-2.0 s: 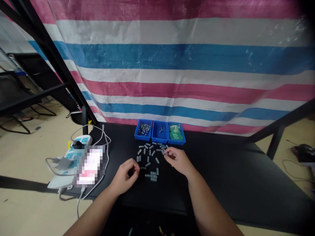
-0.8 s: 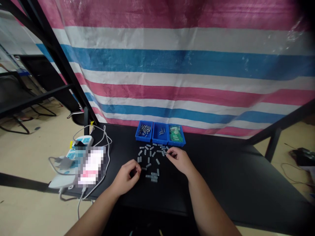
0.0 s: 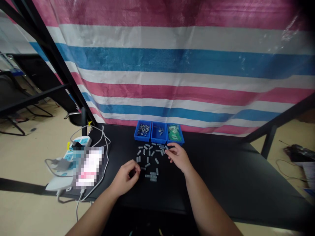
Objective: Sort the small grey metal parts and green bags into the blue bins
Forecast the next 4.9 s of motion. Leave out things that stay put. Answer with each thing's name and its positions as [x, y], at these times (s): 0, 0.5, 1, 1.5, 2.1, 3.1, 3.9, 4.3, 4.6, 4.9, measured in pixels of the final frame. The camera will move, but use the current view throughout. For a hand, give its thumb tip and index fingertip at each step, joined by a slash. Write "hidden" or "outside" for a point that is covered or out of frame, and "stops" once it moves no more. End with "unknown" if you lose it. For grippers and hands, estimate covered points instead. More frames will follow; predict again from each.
small grey metal cylinder: hidden hidden hidden hidden hidden hidden [167, 148] [162, 163] [158, 139] hidden
right hand: [164, 150]/[166, 147] [162, 156]/[163, 157] [162, 155]/[162, 155] [162, 150]/[163, 147] [164, 152]/[164, 153] [163, 153]/[163, 151] [170, 149]/[168, 149] [162, 160]/[162, 160] [164, 149]/[167, 147] [164, 150]/[162, 148]

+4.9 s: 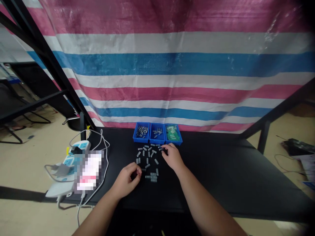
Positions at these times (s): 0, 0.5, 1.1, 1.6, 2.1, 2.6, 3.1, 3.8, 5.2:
small grey metal cylinder: hidden hidden hidden hidden [160, 148] [162, 161] [163, 159] [164, 155] hidden
right hand: [163, 151]/[161, 148] [161, 156]/[160, 155] [158, 156]/[158, 154] [160, 147]/[161, 139] [163, 150]/[161, 148] [163, 151]/[162, 152] [164, 161]/[162, 160] [163, 154]/[165, 155] [161, 152]/[159, 153]

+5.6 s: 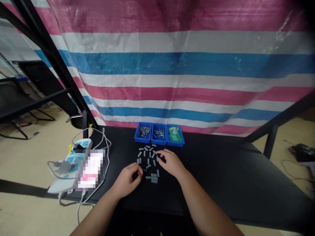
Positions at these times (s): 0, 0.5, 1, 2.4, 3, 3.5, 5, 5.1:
small grey metal cylinder: [154, 146] [154, 146] [154, 146] [154, 146] [159, 153] [159, 156] hidden hidden
right hand: [160, 158]/[156, 154] [159, 161]/[156, 156] [159, 161]/[156, 158] [158, 152]/[154, 145] [160, 153]/[158, 153] [161, 152]/[160, 152] [161, 151]/[161, 143] [159, 153]/[158, 147]

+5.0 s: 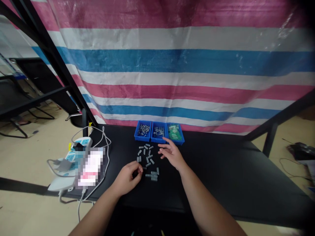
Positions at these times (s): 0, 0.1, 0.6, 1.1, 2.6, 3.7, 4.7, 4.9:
small grey metal cylinder: [151, 147] [151, 147] [153, 152] [159, 144] hidden hidden hidden hidden
right hand: [160, 149]/[161, 141] [159, 151]/[157, 145] [156, 152]/[154, 151] [161, 148]/[161, 144] [162, 146]/[161, 146] [158, 150]/[160, 152] [152, 152]/[147, 147] [151, 152]/[145, 149]

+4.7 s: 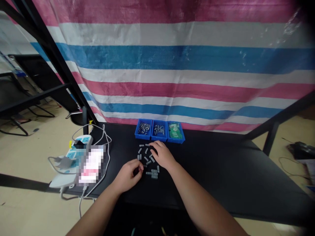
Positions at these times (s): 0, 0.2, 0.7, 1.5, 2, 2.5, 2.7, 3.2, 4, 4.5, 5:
small grey metal cylinder: [147, 145] [147, 146] [155, 149] [156, 155] [159, 155] [161, 131] hidden hidden hidden hidden hidden
small grey metal cylinder: [153, 159] [153, 159] [153, 159] [153, 159] [153, 159] [153, 159] [153, 159] [157, 159] [164, 159] [163, 149] hidden
right hand: [152, 150]/[148, 145] [152, 150]/[146, 147] [157, 150]/[156, 150] [158, 156]/[156, 154] [158, 150]/[159, 154] [159, 149]/[157, 145] [152, 154]/[147, 149] [152, 152]/[151, 151] [162, 153]/[164, 152] [162, 149]/[164, 151] [160, 151]/[160, 146]

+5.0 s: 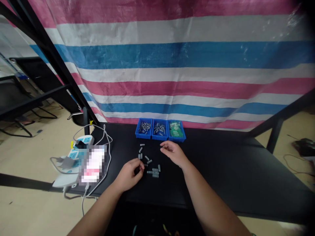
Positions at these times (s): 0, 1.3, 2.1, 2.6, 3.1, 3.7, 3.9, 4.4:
small grey metal cylinder: hidden hidden [156, 156] [163, 154] hidden hidden hidden hidden
small grey metal cylinder: hidden hidden [156, 159] [161, 161] [161, 161] [165, 149] [164, 148] hidden
right hand: [161, 150]/[160, 145] [162, 148]/[163, 142] [158, 160]/[160, 159] [162, 151]/[164, 152] [162, 162]/[162, 157] [163, 149]/[164, 150] [164, 145]/[164, 145] [154, 172]/[151, 167]

